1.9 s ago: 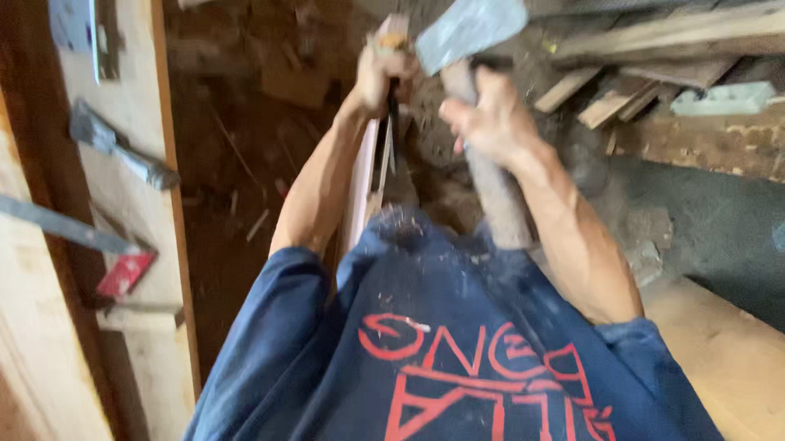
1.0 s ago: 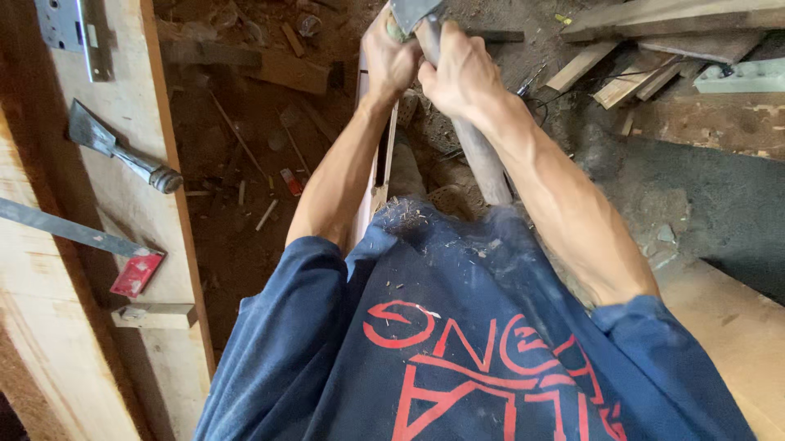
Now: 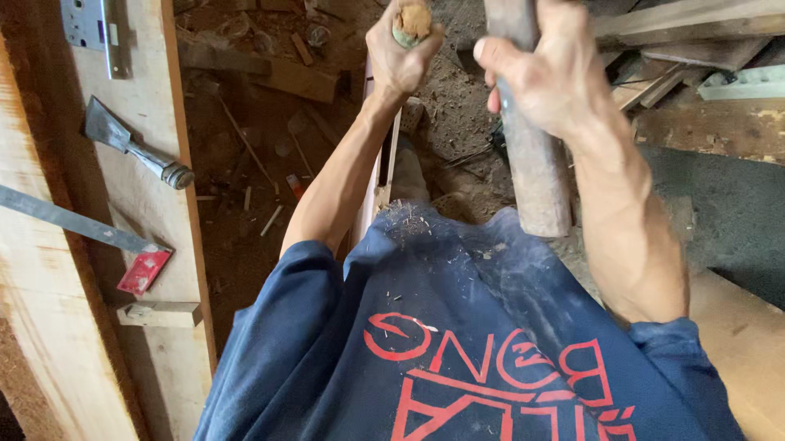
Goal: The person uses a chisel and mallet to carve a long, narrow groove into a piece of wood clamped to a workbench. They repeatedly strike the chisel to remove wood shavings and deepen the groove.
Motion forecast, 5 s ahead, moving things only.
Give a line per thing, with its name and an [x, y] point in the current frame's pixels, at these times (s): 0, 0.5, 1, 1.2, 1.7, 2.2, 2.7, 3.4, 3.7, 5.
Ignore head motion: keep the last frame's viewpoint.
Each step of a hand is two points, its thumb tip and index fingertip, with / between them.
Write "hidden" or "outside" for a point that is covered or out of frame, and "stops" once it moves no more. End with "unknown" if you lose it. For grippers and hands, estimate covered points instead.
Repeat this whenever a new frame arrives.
hatchet with wooden handle: [521, 86] [480, 71] [469, 80] [452, 79] [537, 139] [627, 197] [473, 121] [491, 127] [499, 121] [465, 80]
wooden-handled chisel: [406, 39] [406, 28] [399, 50] [403, 44] [402, 26] [415, 42] [413, 58] [406, 166] [407, 34] [408, 28]
left hand: [434, 28]/[422, 12] [428, 34]/[414, 0] [427, 45]/[412, 14] [428, 41]/[420, 18] [448, 30]/[433, 27] [441, 48]/[434, 32] [441, 45]/[436, 22] [436, 139]/[424, 135] [453, 29]/[426, 33] [434, 24]/[428, 6]
right hand: [487, 42]/[493, 33] [443, 51]/[467, 29] [435, 62]/[447, 48] [433, 34]/[444, 16] [507, 137]/[514, 131] [581, 180]/[604, 156] [445, 110]/[453, 91] [465, 128]/[475, 119] [470, 120]/[477, 118] [438, 46]/[449, 29]

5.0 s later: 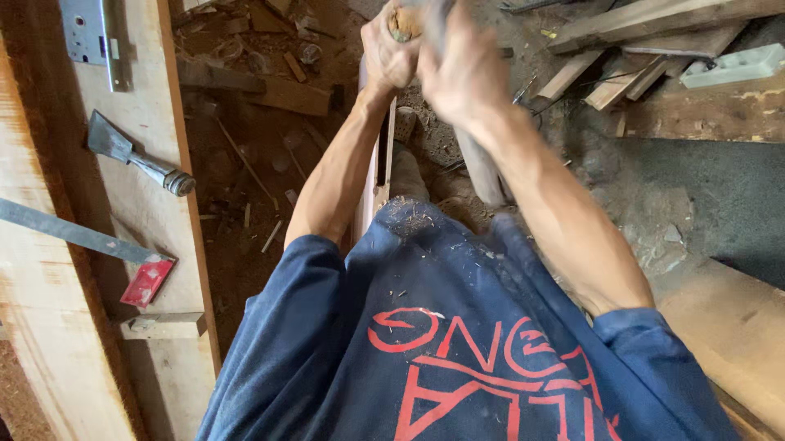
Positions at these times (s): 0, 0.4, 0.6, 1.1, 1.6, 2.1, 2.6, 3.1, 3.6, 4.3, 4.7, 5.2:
hatchet with wooden handle: [456, 74] [528, 62] [440, 97] [445, 89] [497, 108] [514, 136] [552, 136] [519, 125] [591, 94] [509, 75] [509, 119] [508, 143]
wooden-handled chisel: [399, 37] [397, 54] [393, 63] [397, 53] [404, 60] [424, 65] [411, 49] [415, 98] [420, 58] [414, 65] [418, 53] [412, 71]
left hand: [423, 32]/[416, 15] [417, 55]/[408, 30] [420, 60]/[414, 35] [425, 53]/[412, 29] [427, 46]/[415, 35] [447, 66]/[439, 47] [441, 45]/[433, 33] [440, 97]/[428, 77] [436, 61]/[431, 35] [435, 66]/[426, 42] [445, 70]/[433, 63] [430, 56]/[424, 52]
right hand: [428, 42]/[438, 27] [449, 16]/outside [414, 84]/[428, 56] [415, 76]/[421, 58] [470, 102]/[479, 101] [491, 133]/[496, 132] [522, 141]/[529, 135] [478, 122]/[489, 149] [509, 67]/[494, 85] [487, 43]/[493, 52] [486, 114]/[496, 113] [484, 127]/[488, 119]

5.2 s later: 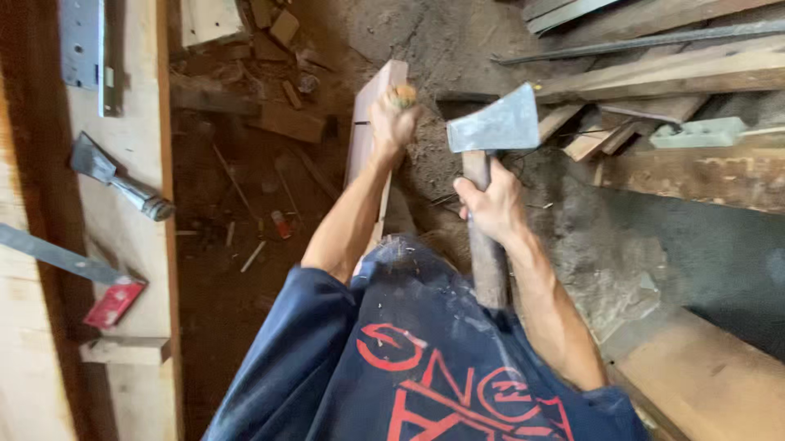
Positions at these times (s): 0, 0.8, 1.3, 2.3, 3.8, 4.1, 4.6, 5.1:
hatchet with wooden handle: [481, 186] [509, 145] [446, 129] [469, 151] [478, 144] [479, 136] [492, 151] [476, 147]
wooden-handled chisel: [397, 107] [386, 81] [383, 88] [395, 89] [381, 70] [392, 65] [383, 72] [388, 82]
left hand: [416, 94]/[411, 90] [413, 75]/[404, 65] [411, 83]/[403, 56] [418, 92]/[411, 69] [419, 56]/[419, 59] [423, 61]/[417, 51] [415, 69]/[409, 65] [408, 85]/[401, 72]
right hand: [458, 170]/[464, 161] [482, 143]/[495, 131] [421, 118]/[428, 100] [443, 148]/[456, 145] [451, 146]/[461, 143] [452, 134]/[461, 123] [441, 116]/[455, 89] [428, 109]/[441, 84]

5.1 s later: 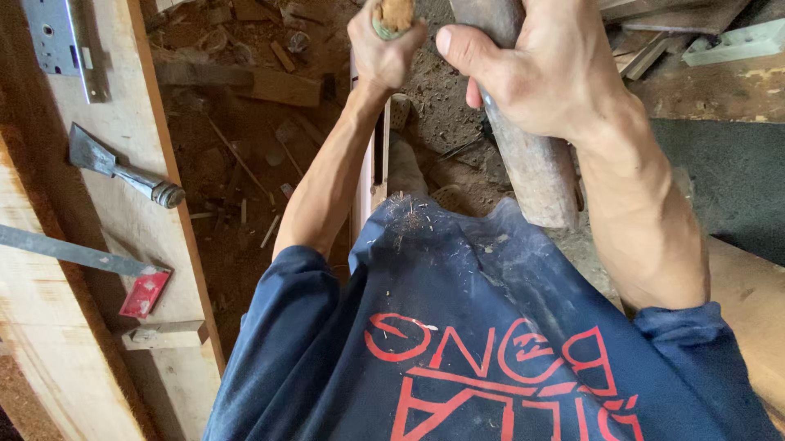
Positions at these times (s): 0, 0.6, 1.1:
hatchet with wooden handle: [513, 86] outside [441, 29]
right hand: [454, 45]/[466, 12] [428, 1]/outside [412, 19]/outside

